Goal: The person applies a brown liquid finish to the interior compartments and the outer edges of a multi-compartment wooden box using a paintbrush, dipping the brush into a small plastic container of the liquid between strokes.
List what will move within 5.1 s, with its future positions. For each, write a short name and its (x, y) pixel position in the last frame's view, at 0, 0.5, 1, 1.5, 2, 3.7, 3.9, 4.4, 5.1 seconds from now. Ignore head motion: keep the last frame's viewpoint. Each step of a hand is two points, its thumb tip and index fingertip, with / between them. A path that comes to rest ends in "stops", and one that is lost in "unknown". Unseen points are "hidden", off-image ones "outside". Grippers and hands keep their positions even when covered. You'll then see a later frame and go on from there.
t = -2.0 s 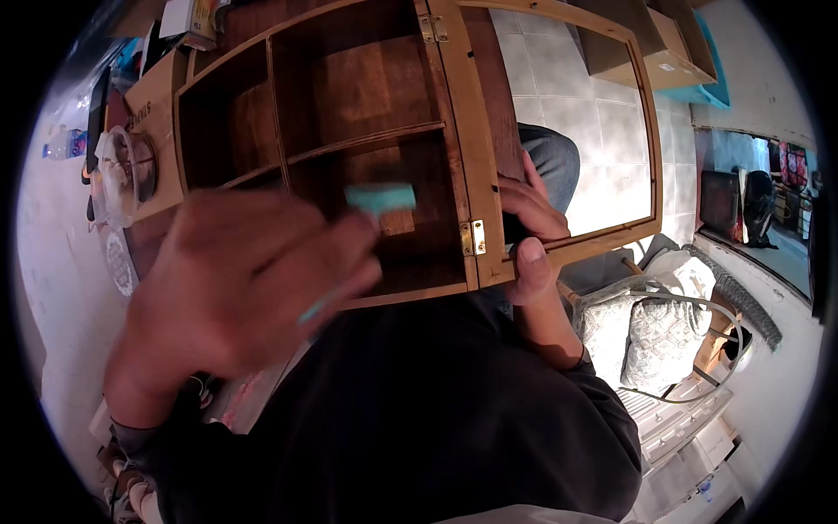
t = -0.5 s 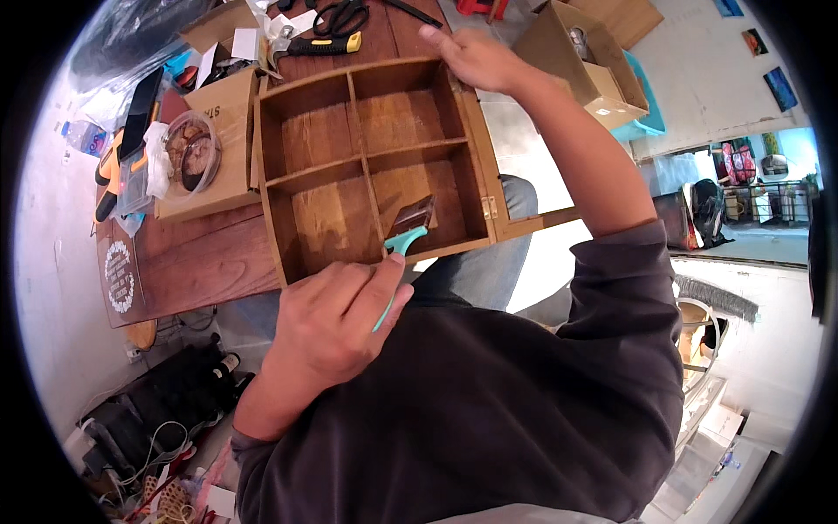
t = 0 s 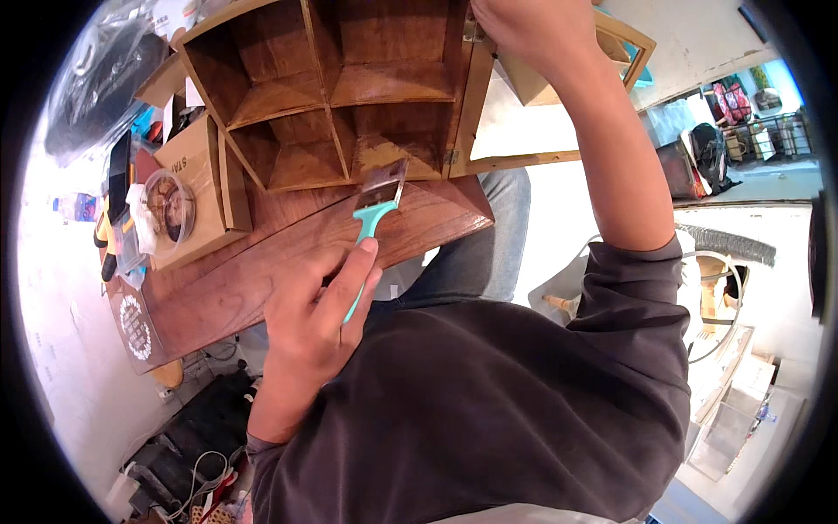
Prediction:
teal-handled paintbrush: (372, 217) (375, 192) (368, 161) (362, 176) (122, 278) (133, 236) (125, 231) (128, 231) (356, 170)
wooden compartment box with hinged lid: (334, 105) (354, 108) (373, 100) (372, 98) (334, 106) (346, 97) (343, 96) (340, 98) (349, 100)
left hand: (368, 272)/(372, 245) (368, 215)/(366, 198) (362, 190)/(359, 175) (357, 201)/(354, 186) (104, 329)/(104, 304) (115, 226)/(126, 236) (97, 236)/(110, 235) (102, 265)/(109, 254) (337, 208)/(341, 182)
right hand: outside outside/(511, 30) outside/(491, 45) outside/(490, 42) outside/(509, 19) outside/(524, 32) outside/(523, 24) outside/(522, 25) outside/(518, 44)

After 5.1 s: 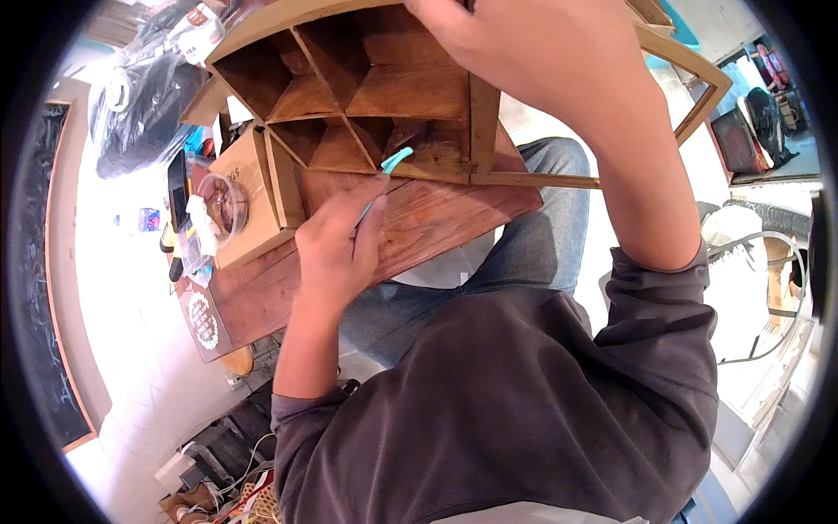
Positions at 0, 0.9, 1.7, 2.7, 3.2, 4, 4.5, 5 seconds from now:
teal-handled paintbrush: (392, 165) (418, 186) (400, 164) (405, 198) (415, 166) (423, 173) (424, 149) (409, 168)
left hand: (377, 202)/(378, 178) (409, 222)/(412, 202) (410, 199)/(406, 180) (420, 238)/(420, 217) (424, 207)/(421, 189) (421, 193)/(416, 177) (420, 178)/(416, 161) (410, 190)/(405, 177)
right hand: outside/(510, 16) outside/(494, 34) outside/(506, 29) outside/(507, 27) outside/(506, 24) outside/(520, 23) outside/(512, 21) outside/(508, 37)

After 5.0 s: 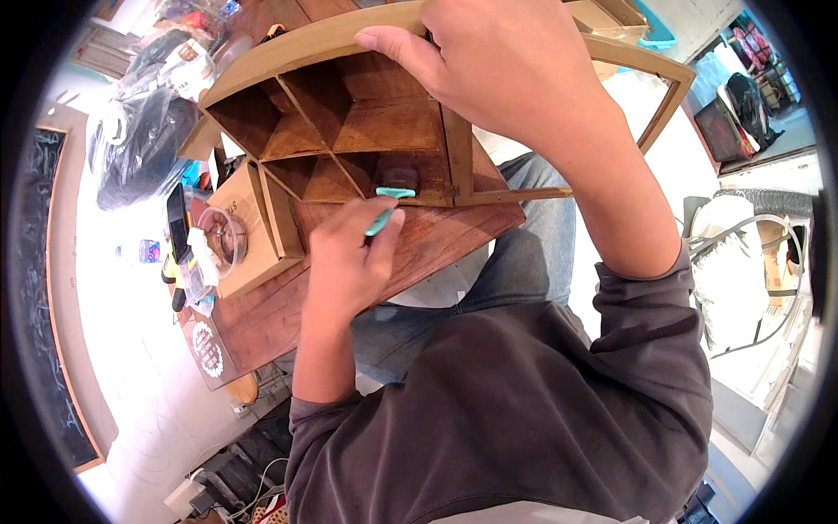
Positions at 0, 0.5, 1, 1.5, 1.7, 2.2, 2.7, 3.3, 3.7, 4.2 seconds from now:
teal-handled paintbrush: (394, 195) (401, 179) (409, 183) (378, 153) (397, 180) (399, 161) (371, 143) (391, 149) (389, 207) (369, 209)
left hand: (396, 216)/(391, 204) (401, 204)/(398, 190) (406, 203)/(403, 188) (386, 188)/(384, 169) (397, 200)/(397, 188) (402, 188)/(399, 173) (381, 176)/(377, 163) (395, 180)/(391, 168) (386, 217)/(382, 210) (365, 229)/(359, 220)

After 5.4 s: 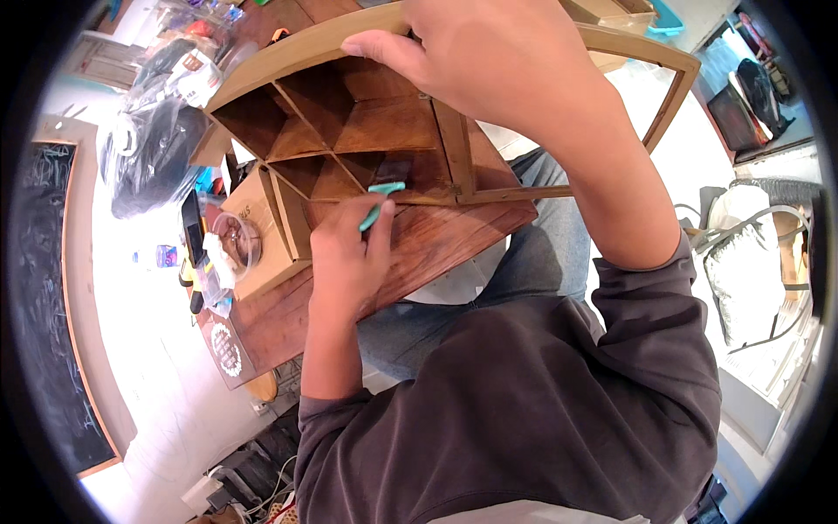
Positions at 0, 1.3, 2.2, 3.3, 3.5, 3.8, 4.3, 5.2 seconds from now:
teal-handled paintbrush: (385, 191) (404, 188) (420, 207) (391, 208) (395, 207) (397, 192) (386, 206) (411, 180)
left hand: (386, 205)/(379, 199) (385, 198)/(393, 189) (418, 228)/(414, 217) (398, 231)/(395, 223) (391, 223)/(389, 215) (403, 215)/(404, 205) (393, 225)/(386, 219) (411, 187)/(416, 184)

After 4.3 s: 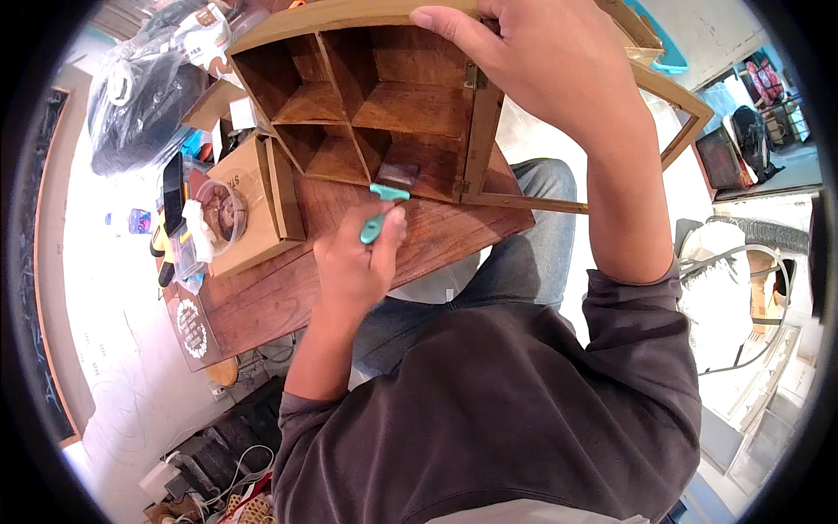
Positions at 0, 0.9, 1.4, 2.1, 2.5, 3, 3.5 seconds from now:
teal-handled paintbrush: (388, 195) (418, 172) (414, 195) (416, 176) (427, 185) (414, 181) (273, 237)
wooden compartment box with hinged lid: (359, 114) (351, 117) (383, 104) (380, 108) (377, 108) (378, 109) (385, 99)
left hand: (393, 215)/(385, 208) (418, 179)/(422, 177) (400, 196)/(412, 197) (401, 167)/(413, 172) (407, 167)/(421, 176) (394, 168)/(407, 179) (260, 259)/(279, 250)
right hand: (438, 19)/(526, 57) (437, 20)/(510, 44) (471, 6)/(543, 41) (463, 4)/(542, 41) (460, 6)/(546, 40) (463, 6)/(547, 41) outside/(555, 33)

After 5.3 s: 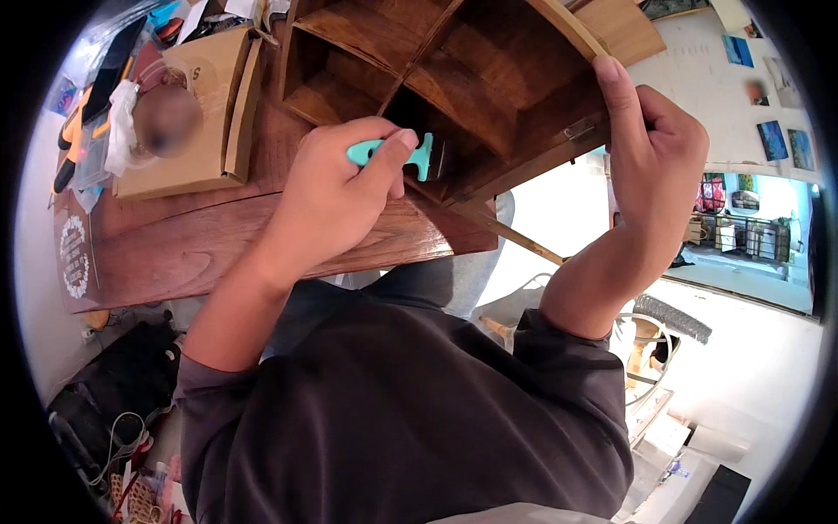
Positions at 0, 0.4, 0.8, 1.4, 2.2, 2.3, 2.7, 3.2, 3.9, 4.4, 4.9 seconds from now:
teal-handled paintbrush: (414, 156) (429, 158) (430, 152) (403, 193) (384, 149) (424, 163) (395, 182) (272, 143) (432, 137) (442, 164) (473, 155)
wooden compartment box with hinged lid: (422, 81) (417, 82) (417, 80) (416, 85) (436, 81) (443, 82) (440, 69) (469, 128) (415, 117) (450, 111) (457, 113)
left hand: (402, 135)/(408, 156) (420, 141)/(420, 165) (415, 147)/(418, 159) (396, 170)/(403, 183) (378, 147)/(383, 149) (410, 163)/(415, 158) (387, 184)/(387, 171) (138, 186)/(181, 127) (419, 127)/(387, 116) (424, 177)/(436, 176) (442, 184)/(468, 166)
right hand: (592, 63)/(621, 131) (599, 69)/(623, 140) (599, 69)/(622, 141) (597, 63)/(621, 128) (589, 53)/(615, 116) (587, 52)/(616, 114) (592, 41)/(607, 93) (573, 41)/(600, 103) (487, 37)/(524, 77) (511, 41)/(533, 84) (708, 246)/(698, 230)

